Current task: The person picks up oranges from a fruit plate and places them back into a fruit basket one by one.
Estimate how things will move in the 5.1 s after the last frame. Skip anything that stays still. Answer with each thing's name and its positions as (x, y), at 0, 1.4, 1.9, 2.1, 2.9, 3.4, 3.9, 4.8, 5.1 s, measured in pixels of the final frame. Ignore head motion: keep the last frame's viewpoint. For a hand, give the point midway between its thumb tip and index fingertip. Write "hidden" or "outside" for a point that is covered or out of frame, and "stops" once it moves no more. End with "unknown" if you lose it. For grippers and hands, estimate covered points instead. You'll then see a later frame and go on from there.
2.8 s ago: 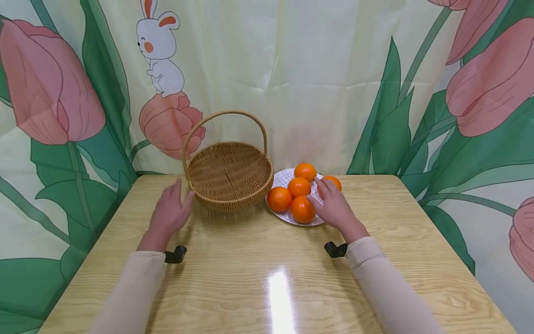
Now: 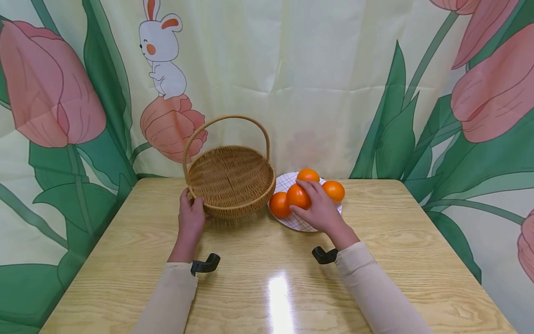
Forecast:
orange: (299, 197) (260, 176) (252, 178) (250, 181) (240, 194) (224, 199) stops
right hand: (296, 195) (259, 172) (251, 174) (249, 176) (241, 188) (245, 191) (273, 181) (278, 198) (276, 201)

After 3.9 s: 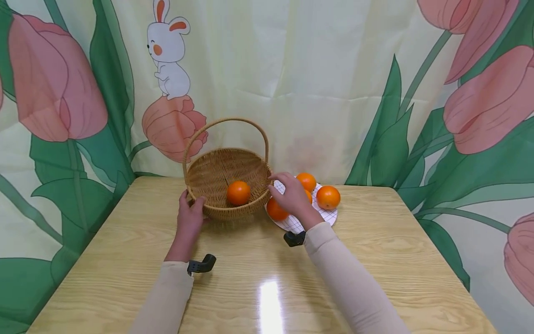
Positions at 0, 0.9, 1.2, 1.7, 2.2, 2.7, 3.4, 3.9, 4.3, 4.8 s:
orange: (278, 209) (278, 209) (277, 208) (276, 207) (279, 205) (282, 201) (287, 194) (286, 188) (283, 183) (275, 176)
right hand: (272, 183) (276, 200) (274, 203) (275, 205) (278, 203) (281, 199) (286, 192) (285, 186) (282, 181) (274, 174)

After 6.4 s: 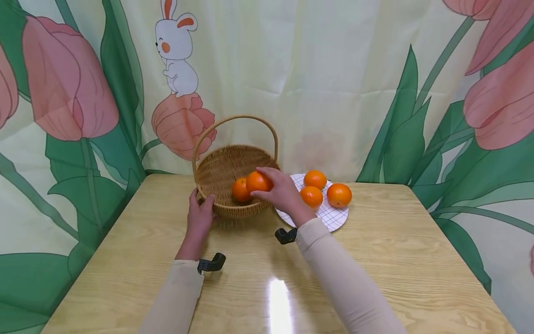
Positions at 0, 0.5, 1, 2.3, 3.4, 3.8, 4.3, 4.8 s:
orange: (259, 184) (257, 189) (244, 196) stops
orange: (311, 198) (311, 198) (311, 198) (311, 198) (310, 197) (310, 197) (308, 196) (304, 190)
right hand: (255, 182) (252, 188) (267, 182) (304, 190) (306, 196) (307, 196) (305, 194) (300, 188)

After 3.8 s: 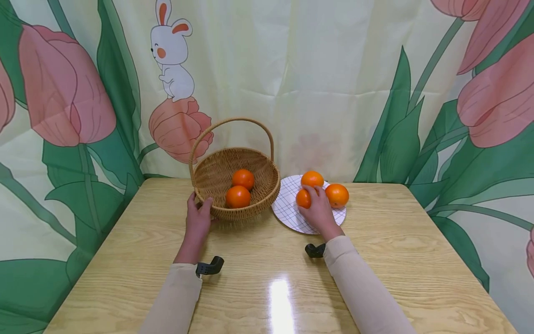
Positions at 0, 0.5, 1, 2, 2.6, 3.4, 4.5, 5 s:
orange: (306, 198) (303, 197) (299, 191) (293, 181) (286, 174) (272, 174) (262, 181) (242, 197)
right hand: (304, 197) (302, 195) (297, 189) (292, 179) (285, 173) (270, 172) (258, 180) (270, 181)

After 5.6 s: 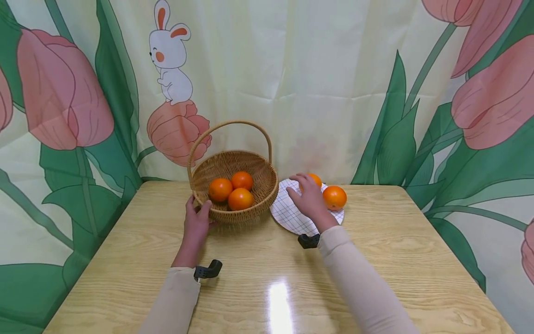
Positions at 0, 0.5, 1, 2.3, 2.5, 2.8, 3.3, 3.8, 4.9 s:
orange: (335, 198) (335, 198) (335, 198) (332, 194) (332, 195) (331, 195) (323, 182) (295, 170) (257, 177)
right hand: (291, 183) (304, 185) (314, 188) (327, 192) (328, 194) (329, 194) (319, 176) (293, 168) (254, 176)

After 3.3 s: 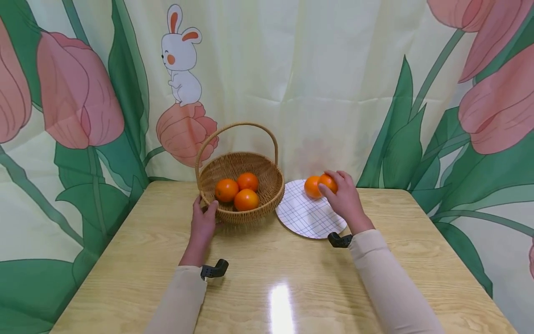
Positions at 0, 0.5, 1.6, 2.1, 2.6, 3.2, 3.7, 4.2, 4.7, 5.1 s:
orange: (330, 184) (302, 172) (263, 178) (267, 189) (262, 195) stops
right hand: (325, 178) (299, 169) (261, 177) (268, 183) (298, 178) (313, 182) (312, 183) stops

